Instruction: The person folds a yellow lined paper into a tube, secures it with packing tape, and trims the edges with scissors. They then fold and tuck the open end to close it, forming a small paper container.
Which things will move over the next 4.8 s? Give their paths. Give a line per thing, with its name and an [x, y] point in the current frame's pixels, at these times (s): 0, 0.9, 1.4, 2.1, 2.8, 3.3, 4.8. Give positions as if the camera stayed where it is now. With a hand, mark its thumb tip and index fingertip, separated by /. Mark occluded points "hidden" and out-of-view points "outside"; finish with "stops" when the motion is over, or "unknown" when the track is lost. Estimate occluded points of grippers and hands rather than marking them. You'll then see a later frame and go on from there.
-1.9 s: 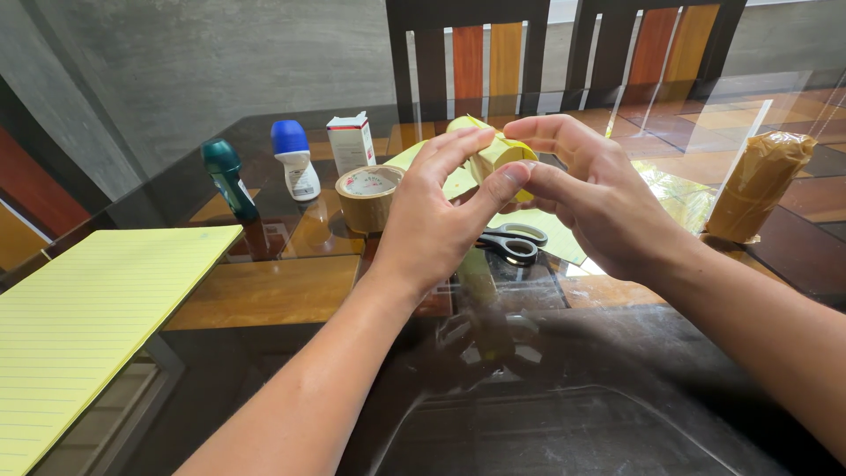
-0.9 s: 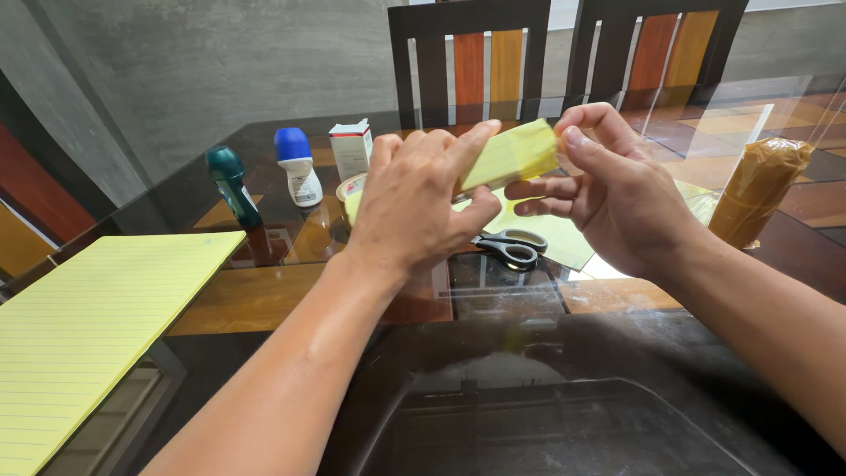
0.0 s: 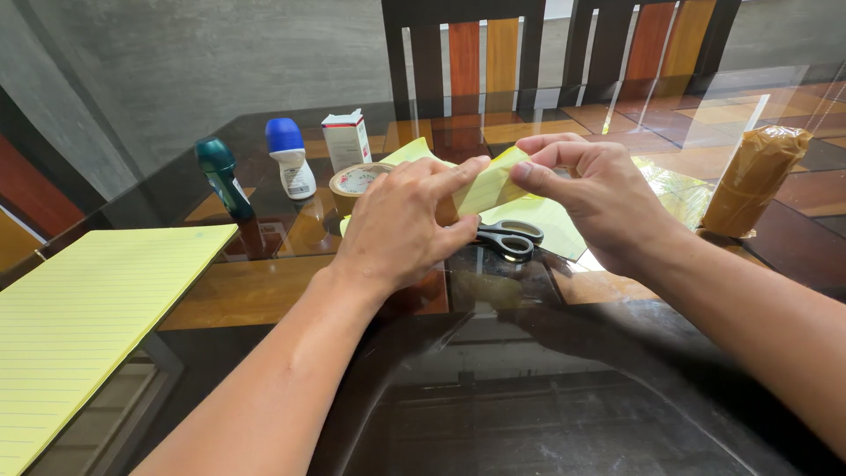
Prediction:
yellow paper tube with tape band: [449, 196] [449, 192] [459, 160] [480, 173] [483, 174] [484, 179] [482, 168]
left hand: [475, 221]/[487, 154] [467, 223]/[476, 151] [475, 195]/[478, 126] [489, 176]/[492, 150] [481, 176]/[493, 151] [486, 169]/[494, 159] [477, 157]/[481, 143]
right hand: [520, 170]/[515, 184] [541, 138]/[522, 161] [541, 139]/[515, 128] [520, 166]/[503, 145] [511, 164]/[505, 160] [526, 157]/[509, 156] [491, 190]/[491, 154]

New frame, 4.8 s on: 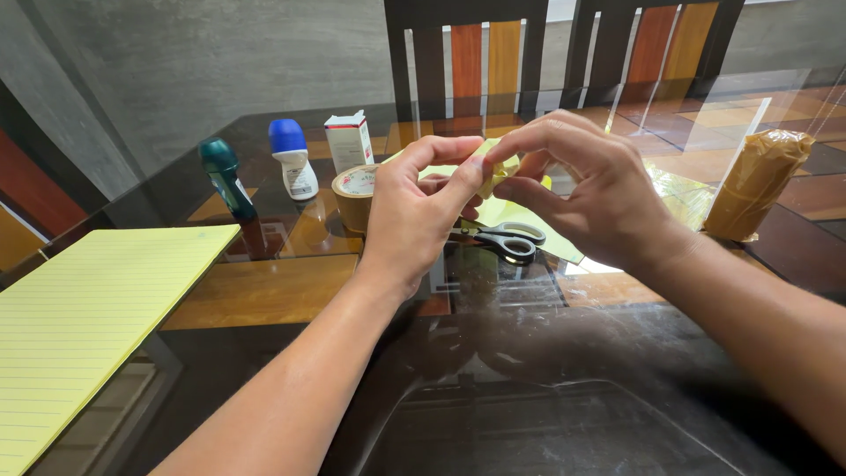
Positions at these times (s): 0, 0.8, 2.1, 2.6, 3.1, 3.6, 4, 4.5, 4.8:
yellow paper tube with tape band: [486, 172] [484, 171] [495, 175] [510, 176] [508, 174] [508, 180] [507, 182] [510, 180] [516, 176]
left hand: [482, 161]/[485, 147] [479, 146]/[487, 134] [471, 168]/[489, 142] [472, 166]/[495, 141] [496, 162]/[509, 138] [504, 169]/[504, 159] [492, 175]/[506, 147] [485, 175]/[502, 138] [489, 163]/[508, 142]
right hand: [496, 193]/[495, 158] [508, 158]/[510, 153] [525, 165]/[500, 152] [534, 160]/[502, 148] [530, 168]/[505, 153] [531, 169]/[506, 156] [526, 168]/[508, 159] [530, 164]/[515, 159] [540, 160]/[520, 154]

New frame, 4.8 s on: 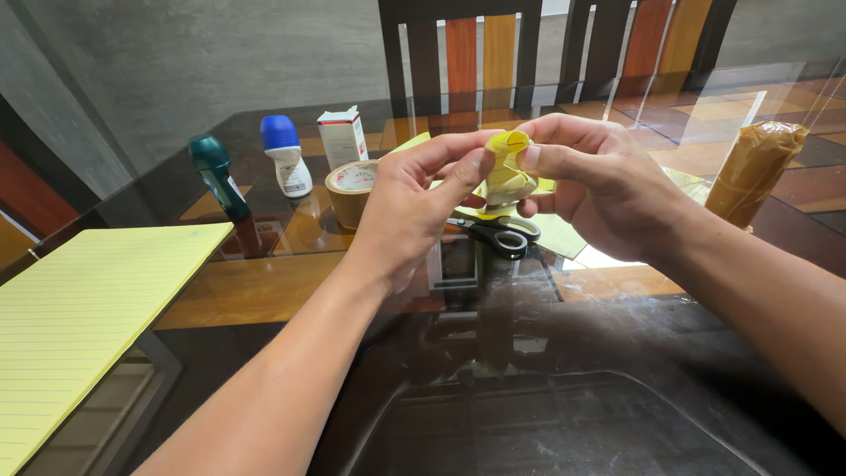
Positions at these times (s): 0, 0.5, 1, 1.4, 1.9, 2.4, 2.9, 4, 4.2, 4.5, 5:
yellow paper tube with tape band: [509, 172] [505, 183] [511, 185] [508, 185] [496, 194] [497, 197] [499, 195] [495, 189] [499, 190] [496, 191] [493, 178]
left hand: [481, 159]/[500, 137] [493, 168]/[500, 155] [503, 169]/[507, 157] [501, 163]/[504, 160] [487, 163]/[484, 174] [488, 165]/[485, 177] [500, 181]/[491, 177] [485, 178]/[476, 172] [483, 180]/[478, 177] [487, 189]/[489, 189] [477, 160]/[480, 158]
right hand: [533, 154]/[513, 149] [524, 170]/[505, 160] [525, 161]/[509, 158] [519, 163]/[505, 159] [511, 180]/[499, 169] [511, 185]/[502, 170] [513, 182]/[497, 169] [498, 221]/[466, 166] [497, 213]/[470, 161] [494, 199]/[479, 178] [512, 158]/[490, 156]

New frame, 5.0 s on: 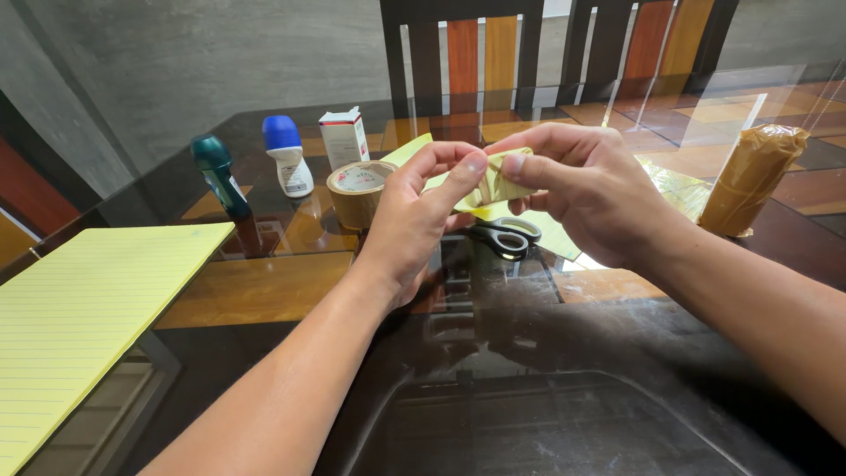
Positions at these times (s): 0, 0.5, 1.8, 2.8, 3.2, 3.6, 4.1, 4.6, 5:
yellow paper tube with tape band: [494, 181] [485, 174] [497, 177] [492, 180] [489, 183] [490, 178] [495, 177] [474, 173] [451, 147]
left hand: [479, 164]/[482, 161] [516, 203]/[491, 134] [502, 205]/[506, 143] [490, 207]/[504, 160] [494, 211]/[501, 153] [487, 203]/[499, 154] [502, 205]/[515, 156] [492, 198]/[499, 152] [487, 151]/[473, 111]
right hand: [514, 162]/[491, 160] [527, 140]/[501, 140] [530, 143]/[505, 144] [528, 146]/[510, 152] [516, 163]/[508, 154] [519, 160]/[507, 154] [536, 145]/[522, 152] [525, 157]/[502, 140] [526, 141]/[490, 139]

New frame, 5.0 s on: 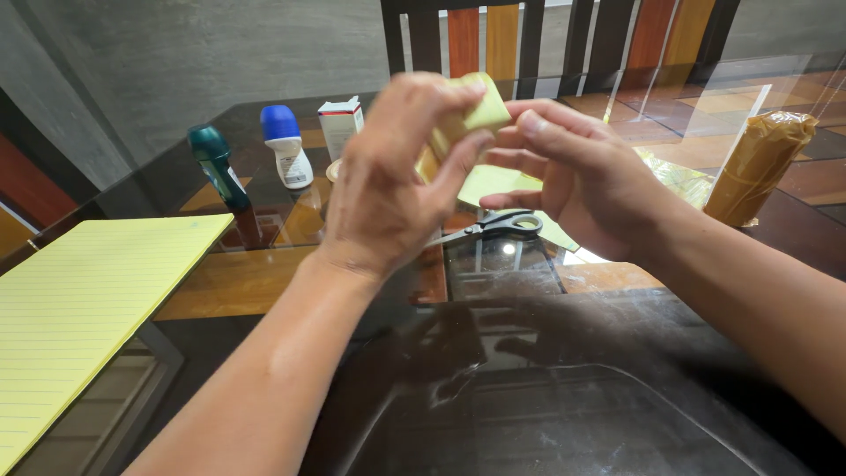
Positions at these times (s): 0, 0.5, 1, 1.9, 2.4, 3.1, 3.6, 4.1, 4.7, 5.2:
yellow paper tube with tape band: [449, 132] [423, 187] [370, 235] [355, 231] [333, 239] stops
brown packing tape roll: [334, 173] [334, 173] [334, 173] [334, 173] [379, 181] [478, 155] [489, 190] [478, 171] [475, 155] [485, 156]
left hand: [488, 136]/[473, 93] [463, 195]/[462, 173] [441, 233]/[443, 219] [417, 223]/[421, 183] [395, 200]/[382, 191] [437, 106]/[434, 134] [437, 151]/[445, 164] [454, 150]/[467, 162] [496, 183]/[485, 161] [497, 184]/[489, 163]
right hand: [529, 125]/[492, 124] [481, 203]/[473, 205] [481, 244]/[475, 229] [482, 240]/[473, 223] [479, 232]/[478, 220] [551, 156]/[516, 122] [567, 161]/[534, 171] [544, 151]/[535, 140] [529, 138]/[536, 126] [541, 129]/[548, 137]

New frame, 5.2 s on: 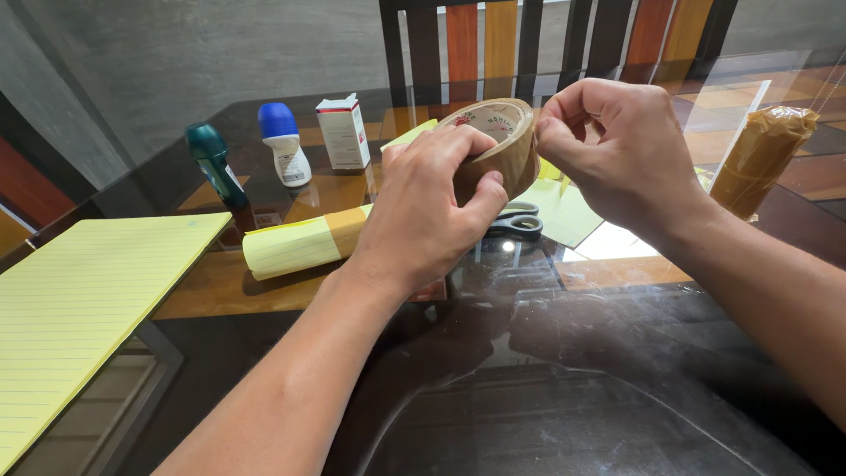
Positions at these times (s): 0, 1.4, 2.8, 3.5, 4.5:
brown packing tape roll: [486, 151] [493, 156] [478, 187] [478, 191] [475, 179]
left hand: [498, 179]/[488, 158] [475, 174]/[480, 164] [465, 172]/[476, 174] [466, 174]/[478, 176] [462, 173]/[469, 170]
right hand: [541, 123]/[547, 132] [526, 124]/[537, 111] [519, 170]/[498, 169] [525, 175]/[502, 189] [529, 163]/[506, 143]

